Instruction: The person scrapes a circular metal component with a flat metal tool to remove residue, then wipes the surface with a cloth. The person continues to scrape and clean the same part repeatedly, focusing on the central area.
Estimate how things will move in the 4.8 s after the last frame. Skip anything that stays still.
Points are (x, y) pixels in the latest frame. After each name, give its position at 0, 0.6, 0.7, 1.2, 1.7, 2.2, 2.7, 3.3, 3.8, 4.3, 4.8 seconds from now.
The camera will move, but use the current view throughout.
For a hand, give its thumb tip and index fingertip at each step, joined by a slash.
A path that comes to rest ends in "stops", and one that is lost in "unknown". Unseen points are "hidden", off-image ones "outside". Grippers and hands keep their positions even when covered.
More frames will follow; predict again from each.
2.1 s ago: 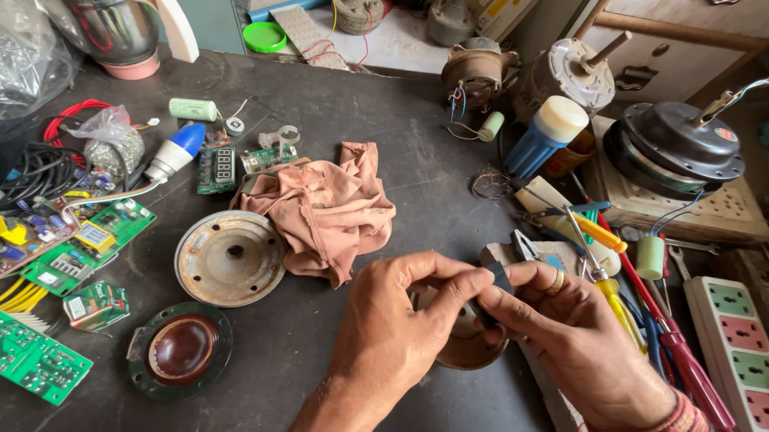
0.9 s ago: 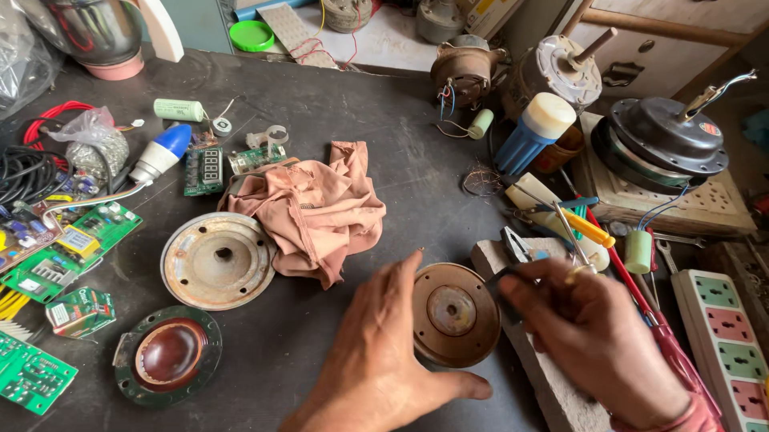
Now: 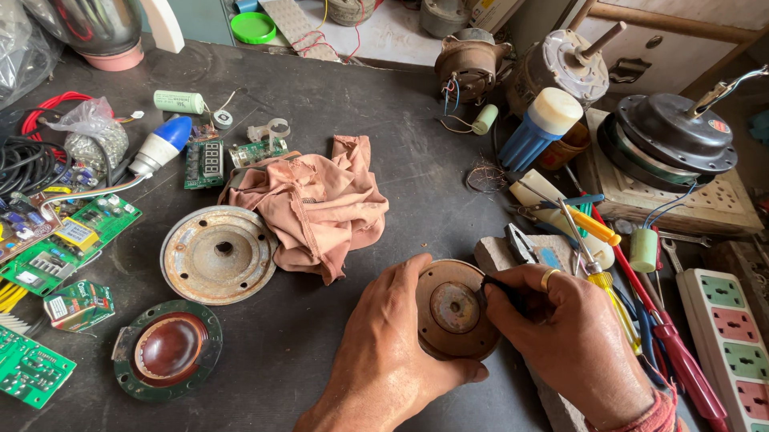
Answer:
small dark piece of sandpaper: (502, 289) (475, 283) (473, 284) (483, 286) (480, 282) (480, 287) (479, 291) (476, 292) (480, 274) (516, 272) (480, 274)
left hand: (480, 377)/(422, 253) (478, 377)/(429, 261) (474, 377)/(427, 262) (477, 379)/(429, 258) (470, 378)/(427, 261) (468, 378)/(426, 261) (472, 375)/(426, 257) (469, 377)/(427, 260) (465, 377)/(424, 257) (447, 377)/(408, 228) (482, 369)/(419, 240)
right hand: (486, 297)/(491, 285) (473, 292)/(471, 274) (474, 294)/(472, 274) (478, 300)/(472, 276) (483, 297)/(480, 274) (475, 294)/(475, 275) (485, 299)/(481, 278) (485, 301)/(479, 279) (485, 284)/(482, 265) (516, 286)/(510, 270) (480, 290)/(477, 262)

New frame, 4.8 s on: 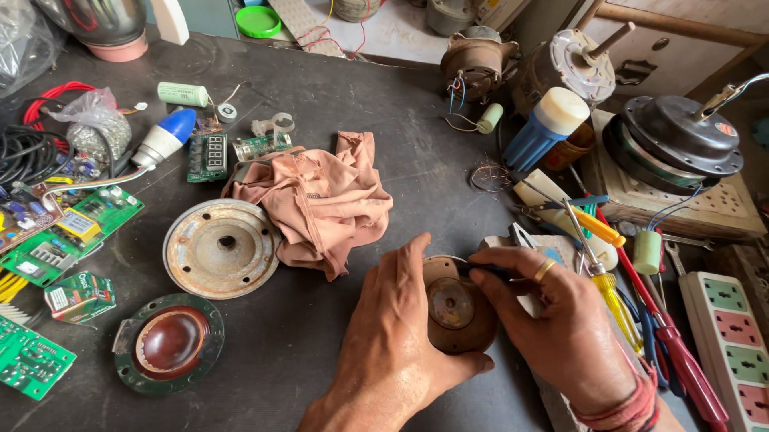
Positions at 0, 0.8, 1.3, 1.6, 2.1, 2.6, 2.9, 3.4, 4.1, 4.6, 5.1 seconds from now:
small dark piece of sandpaper: (484, 270) (473, 276) (469, 278) (468, 275) (499, 265) (486, 275) (484, 292) (483, 274) (479, 283) (485, 291) (498, 313)
left hand: (484, 365)/(423, 235) (484, 367)/(422, 234) (482, 365)/(421, 233) (483, 367)/(419, 233) (479, 363)/(417, 235) (480, 363)/(421, 233) (478, 367)/(417, 235) (477, 362)/(420, 236) (474, 359)/(418, 238) (479, 356)/(422, 237) (484, 346)/(417, 240)
right hand: (483, 286)/(481, 258) (483, 289)/(470, 264) (481, 294)/(468, 270) (481, 291)/(465, 266) (502, 282)/(498, 258) (480, 289)/(482, 262) (482, 307)/(472, 280) (482, 291)/(484, 268) (476, 296)/(467, 271) (479, 305)/(472, 282) (501, 325)/(520, 338)

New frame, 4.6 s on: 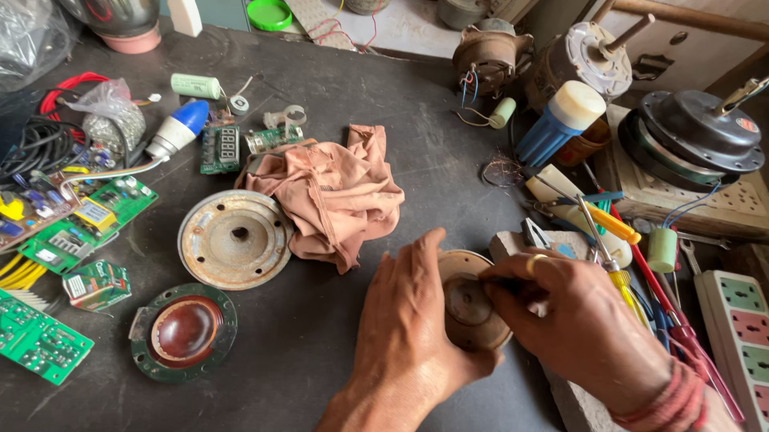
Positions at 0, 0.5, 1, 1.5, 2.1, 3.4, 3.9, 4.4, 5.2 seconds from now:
small dark piece of sandpaper: (500, 284) (512, 307) (501, 264) (496, 275) (522, 250) (497, 276) (477, 263) (504, 270) (489, 275)
left hand: (493, 349)/(437, 229) (498, 339)/(432, 232) (501, 351)/(434, 235) (501, 349)/(432, 236) (482, 371)/(424, 239) (475, 364)/(422, 244) (453, 359)/(430, 247) (494, 357)/(436, 236) (466, 360)/(441, 236)
right hand: (494, 298)/(486, 275) (514, 319)/(534, 333) (499, 286)/(503, 276) (485, 293)/(491, 286) (524, 276)/(519, 276) (490, 292)/(491, 292) (472, 270)/(464, 260) (501, 284)/(496, 265) (485, 287)/(479, 265)

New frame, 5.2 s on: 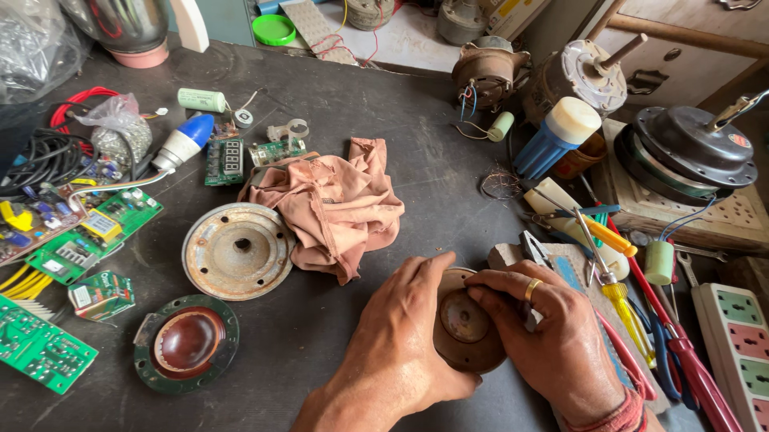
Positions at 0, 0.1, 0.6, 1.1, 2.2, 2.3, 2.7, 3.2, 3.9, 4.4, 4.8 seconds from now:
small dark piece of sandpaper: (487, 290) (484, 290) (506, 282) (488, 290) (502, 294) (506, 296) (496, 293) (521, 265) (505, 301) (503, 264) (517, 295)
left hand: (464, 375)/(440, 252) (466, 377)/(438, 243) (478, 395)/(436, 243) (472, 389)/(437, 250) (471, 375)/(435, 238) (467, 376)/(437, 239) (470, 380)/(438, 241) (491, 394)/(441, 239) (483, 383)/(437, 239) (483, 395)/(441, 234) (493, 393)/(440, 245)
right hand: (483, 302)/(477, 280) (480, 301)/(475, 282) (502, 299)/(493, 279) (487, 301)/(480, 279) (496, 313)/(492, 285) (496, 313)/(493, 285) (494, 305)/(486, 289) (524, 285)/(516, 267) (494, 311)/(490, 288) (508, 278)/(496, 264) (514, 311)/(502, 290)

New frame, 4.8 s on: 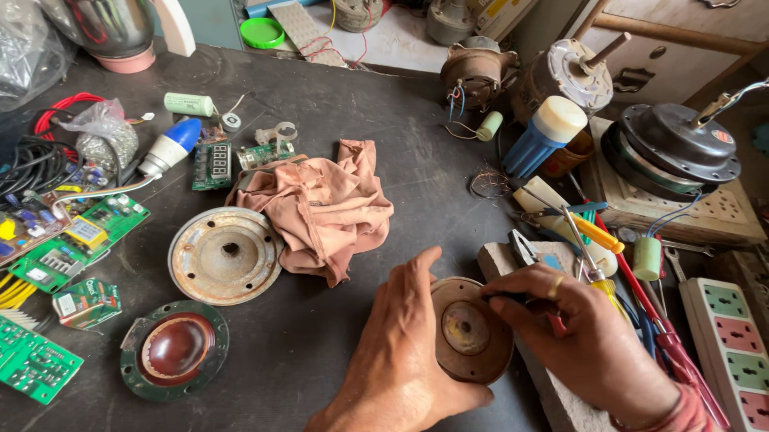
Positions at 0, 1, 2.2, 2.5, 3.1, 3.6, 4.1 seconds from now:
brown round metal speaker magnet: (465, 329) (458, 330) (464, 329) (451, 310) (450, 307) (454, 310) (453, 314)
small dark piece of sandpaper: (505, 296) (504, 288) (497, 278) (506, 295) (495, 295) (488, 295) (481, 289)
left hand: (482, 395)/(427, 248) (468, 397)/(426, 243) (479, 401)/(427, 247) (441, 368)/(420, 227) (480, 362)/(413, 234) (482, 369)/(421, 235) (476, 373)/(417, 238)
right hand: (501, 313)/(490, 291) (513, 302)/(502, 287) (506, 297)/(498, 278) (512, 308)/(500, 295) (483, 306)/(488, 305) (484, 306)/(482, 293) (472, 303)/(464, 284)

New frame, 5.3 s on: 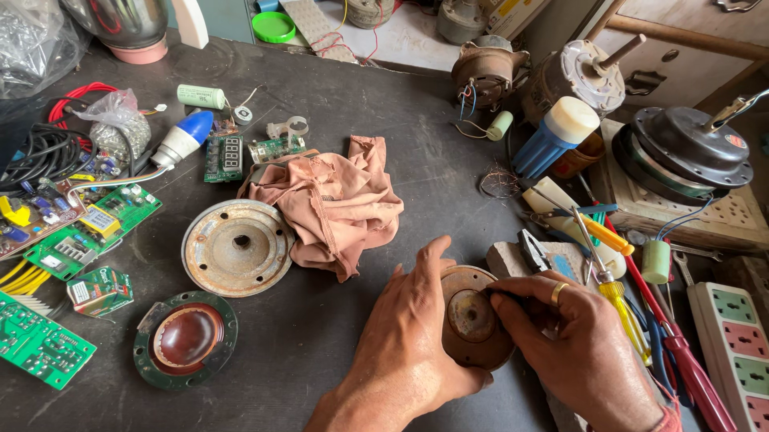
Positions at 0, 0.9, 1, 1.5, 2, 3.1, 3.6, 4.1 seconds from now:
small dark piece of sandpaper: (501, 295) (515, 274) (510, 278) (505, 297) (500, 296) (495, 277) (491, 276) (486, 280)
right hand: (499, 307)/(497, 292) (516, 295)/(515, 274) (511, 295)/(505, 278) (502, 306)/(508, 311) (497, 309)/(491, 291) (495, 284)/(491, 274) (491, 283)/(480, 279) (491, 280)/(479, 277)

